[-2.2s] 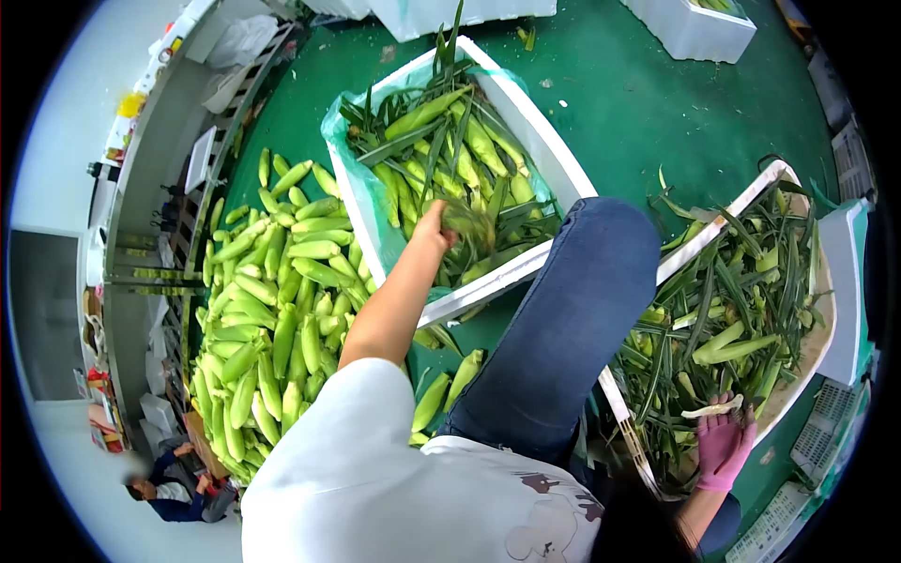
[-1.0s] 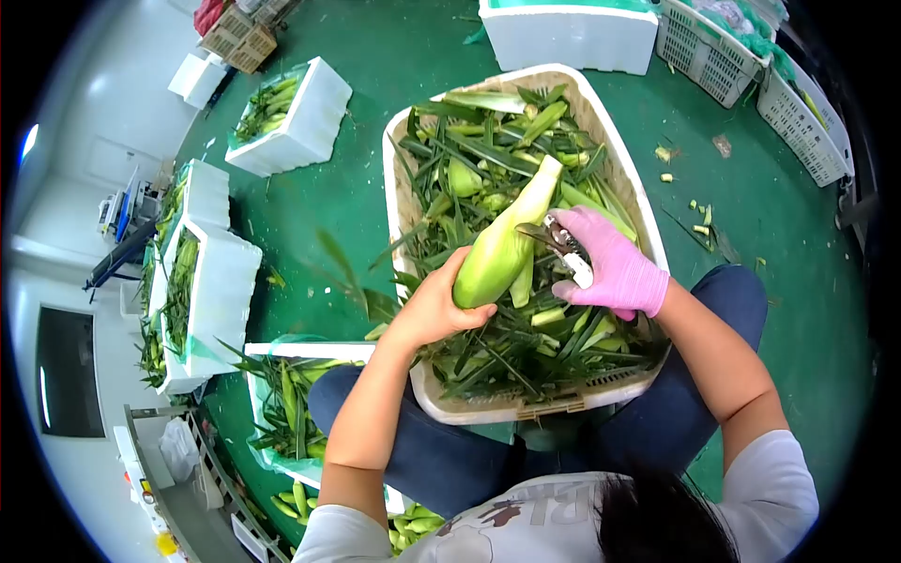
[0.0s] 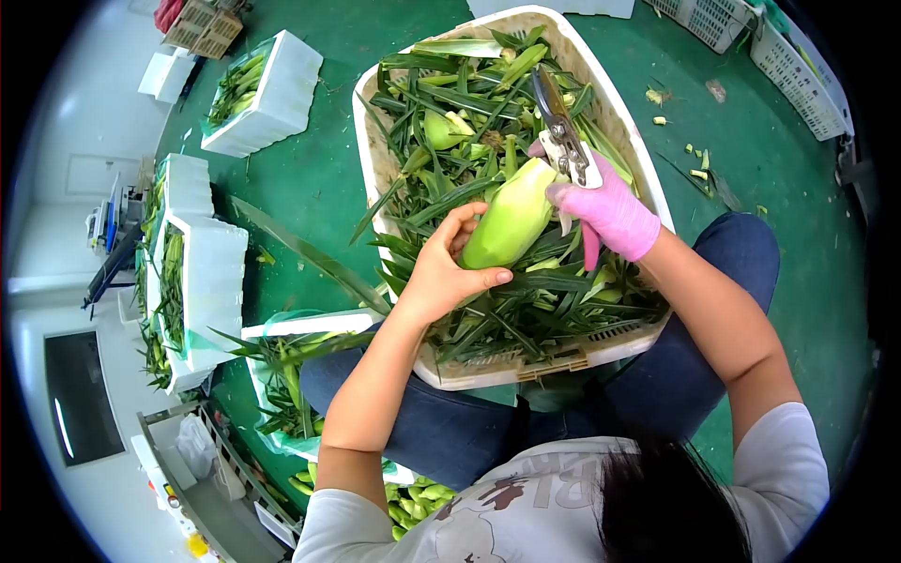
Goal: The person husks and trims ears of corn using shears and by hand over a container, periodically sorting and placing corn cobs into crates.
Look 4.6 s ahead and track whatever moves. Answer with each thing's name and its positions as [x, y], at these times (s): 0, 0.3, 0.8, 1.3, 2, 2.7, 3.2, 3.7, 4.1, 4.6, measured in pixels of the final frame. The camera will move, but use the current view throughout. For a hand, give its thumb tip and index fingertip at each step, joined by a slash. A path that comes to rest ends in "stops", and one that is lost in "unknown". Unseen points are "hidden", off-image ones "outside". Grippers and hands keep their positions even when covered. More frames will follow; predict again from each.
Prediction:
pruning shears with pink and white handles: [566, 146] [584, 139] [607, 120] [517, 251] [544, 232] [571, 175] [520, 269] [471, 302] [514, 300] [490, 239]
ear of corn in green husk: [507, 225] [516, 240] [446, 238] [477, 239] [457, 275] [448, 277] [338, 521] hidden hidden hidden
ear of corn in green husk: hidden hidden hidden hidden hidden hidden hidden hidden [381, 417] [202, 399]
left hand: [513, 279]/[488, 209] [490, 259]/[508, 219] [458, 247]/[446, 213] [469, 226]/[477, 208] [457, 264]/[486, 251] [390, 262]/[474, 259] [320, 526]/[326, 513] [368, 428]/[361, 428] [382, 413]/[371, 425] [196, 416]/[205, 376]
right hand: [558, 193]/[535, 157] [575, 179]/[545, 149] [580, 151]/[582, 129] [506, 290]/[511, 222] [546, 272]/[539, 248] [571, 190]/[551, 192] [531, 250]/[511, 267] [472, 293]/[468, 300] [518, 288]/[507, 293] [508, 264]/[484, 241]

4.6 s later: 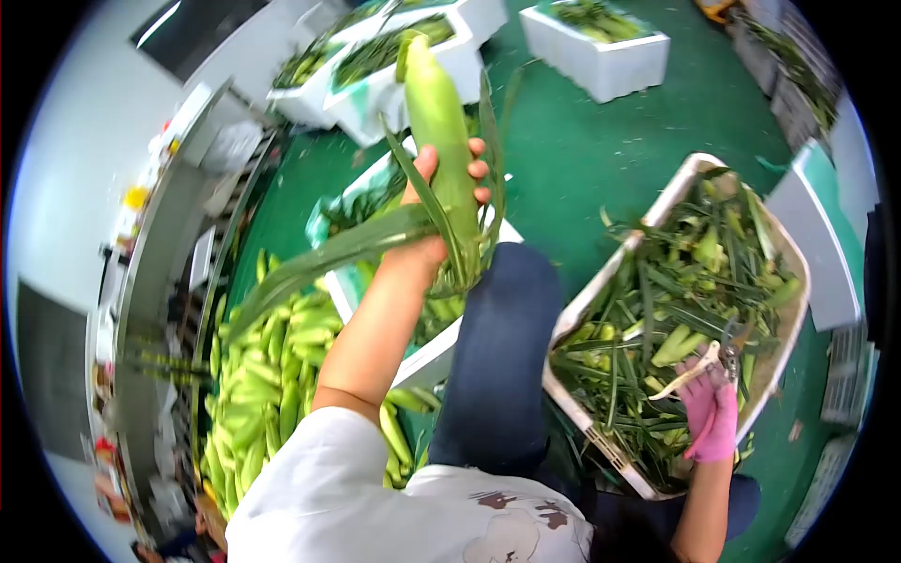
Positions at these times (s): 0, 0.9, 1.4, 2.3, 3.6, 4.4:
pruning shears with pink and white handles: [724, 356] [736, 372] [772, 362] [756, 370] [742, 388] [725, 374]
ear of corn in green husk: [442, 148] [712, 332] [727, 354] [731, 360] [716, 332] [397, 258]
left hand: [414, 146]/[473, 143] [690, 358]/[707, 322] [707, 375]/[721, 336] [705, 371]/[737, 339] [724, 321]/[716, 336] [377, 245]/[422, 239]
right hand: [727, 380]/[708, 349] [725, 381]/[740, 361] [756, 369]/[751, 354] [732, 380]/[739, 359] [735, 414]/[720, 377] [735, 376]/[714, 363]

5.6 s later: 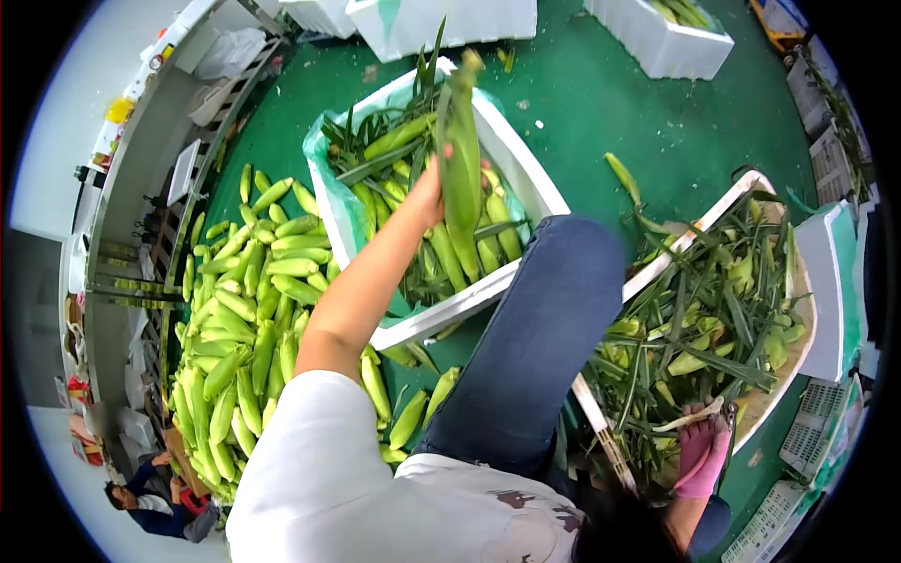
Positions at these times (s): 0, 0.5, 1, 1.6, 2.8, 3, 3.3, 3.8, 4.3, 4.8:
pruning shears with pink and white handles: [718, 410] [780, 416] [753, 408] [753, 423] [764, 425] [738, 484] [784, 456] [748, 407] [777, 413] [735, 407]
ear of corn in green husk: [462, 176] [787, 330] [737, 360] [751, 370] [774, 314] [767, 366] [744, 347] [750, 325] [760, 354] [716, 387]
left hand: [456, 149]/[482, 158] [804, 292]/[796, 317] [763, 346]/[739, 362] [748, 387]/[755, 360] [782, 264]/[781, 287] [795, 283]/[805, 332] [773, 293]/[770, 341] [772, 307]/[753, 317] [775, 348]/[769, 338] [701, 413]/[722, 365]
right hand: [724, 420]/[713, 399] [760, 433]/[782, 391] [736, 422]/[755, 395] [739, 436]/[746, 408] [746, 444]/[743, 429] [739, 520]/[725, 505] [773, 494]/[765, 444] [737, 415]/[737, 392] [765, 416]/[774, 406] [722, 427]/[724, 400]

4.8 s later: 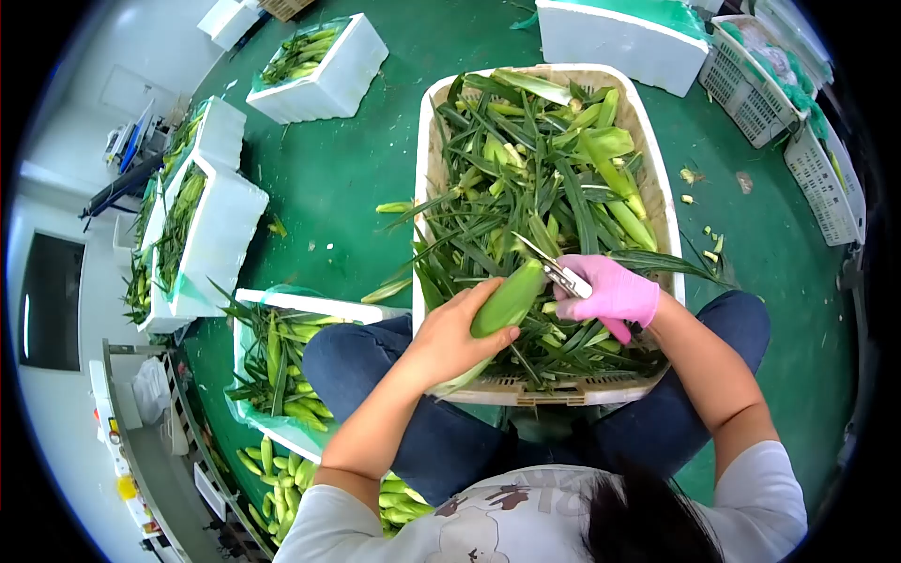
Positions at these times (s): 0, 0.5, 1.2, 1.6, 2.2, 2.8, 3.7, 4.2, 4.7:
pruning shears with pink and white handles: [563, 276] [575, 269] [589, 267] [583, 283] [589, 307] hidden hidden hidden hidden
ear of corn in green husk: [507, 301] [501, 301] [539, 301] [543, 289] [529, 343] [281, 501] hidden hidden hidden
left hand: [514, 336]/[497, 279] [494, 321]/[491, 269] [549, 333]/[526, 278] [542, 283]/[528, 300] [495, 312]/[551, 335] [291, 518]/[301, 509] [273, 541]/[266, 543] [360, 337]/[352, 338] [371, 334]/[337, 328]
right hand: [564, 308]/[551, 282] [564, 302]/[548, 282] [573, 302]/[552, 278] [575, 301]/[567, 272] [588, 352]/[559, 323] [590, 164]/[592, 145] [593, 283]/[559, 248] [601, 369]/[607, 348] [559, 363]/[574, 349]

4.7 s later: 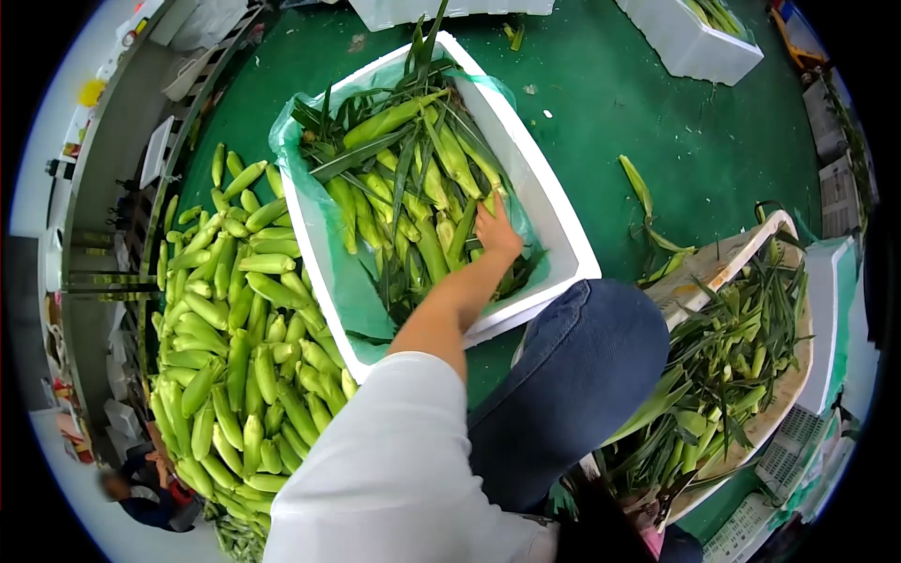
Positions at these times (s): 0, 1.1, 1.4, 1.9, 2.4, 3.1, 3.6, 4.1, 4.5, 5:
pruning shears with pink and white handles: hidden [749, 493] [740, 477] [736, 487] [742, 486] [728, 490] [725, 486] [734, 496] [750, 491] [684, 479]
ear of corn in green husk: hidden [759, 462] [751, 442] [752, 451] [758, 434] [744, 450] [725, 466] [740, 459] [790, 438] hidden
left hand: [511, 238]/[492, 192] [736, 462]/[780, 449] [728, 441]/[771, 433] [739, 444]/[762, 463] [776, 413]/[766, 411] [732, 468]/[754, 430] [732, 477]/[738, 449] [728, 479]/[749, 444] [810, 443]/[815, 393] [154, 375]/[167, 355]
right hand: [656, 502]/[650, 486] [731, 507]/[761, 477] [728, 488]/[745, 469] [720, 502]/[729, 477] [727, 497]/[734, 471] [715, 508]/[735, 472] [708, 509]/[726, 468] [721, 507]/[720, 493] [755, 503]/[751, 481] [677, 506]/[665, 473]

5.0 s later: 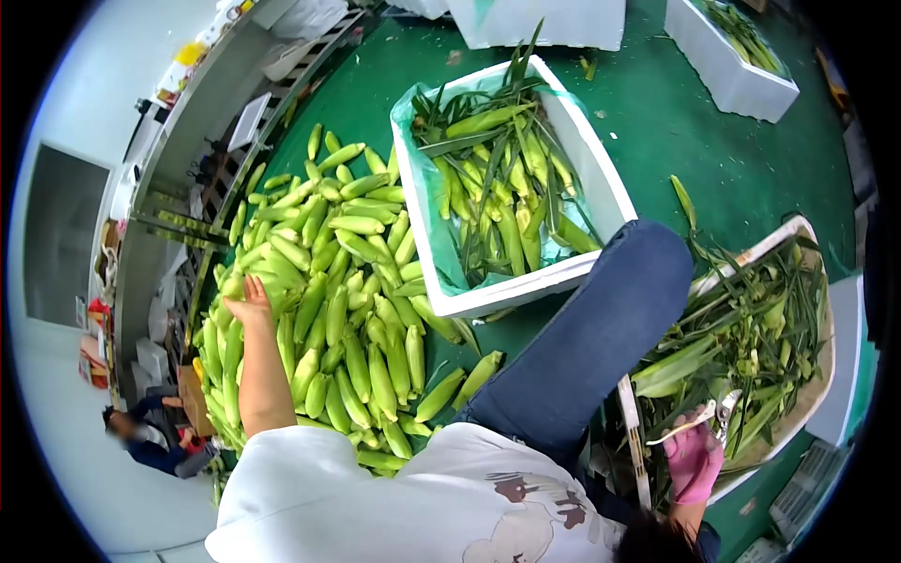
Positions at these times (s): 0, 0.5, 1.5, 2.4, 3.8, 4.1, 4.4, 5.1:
pruning shears with pink and white handles: [718, 412] [716, 426] [770, 470] [765, 461] [756, 428] [757, 421] [760, 449] [765, 439]
ear of corn in green husk: [574, 234] [583, 236] [796, 409] [803, 443] [813, 395] [804, 390] [786, 361] [750, 398]
left hand: [231, 284]/[248, 272] [565, 231]/[576, 226] [798, 364]/[781, 376] [777, 408]/[755, 402] [795, 346]/[790, 333] [786, 366]/[784, 344] [781, 279]/[782, 312] [765, 350]/[757, 383]
right hand: [712, 438]/[700, 409] [719, 439]/[706, 420] [748, 484]/[773, 452] [752, 476]/[747, 464] [756, 433]/[744, 413] [755, 420]/[752, 408] [749, 472]/[746, 441] [775, 440]/[772, 431]

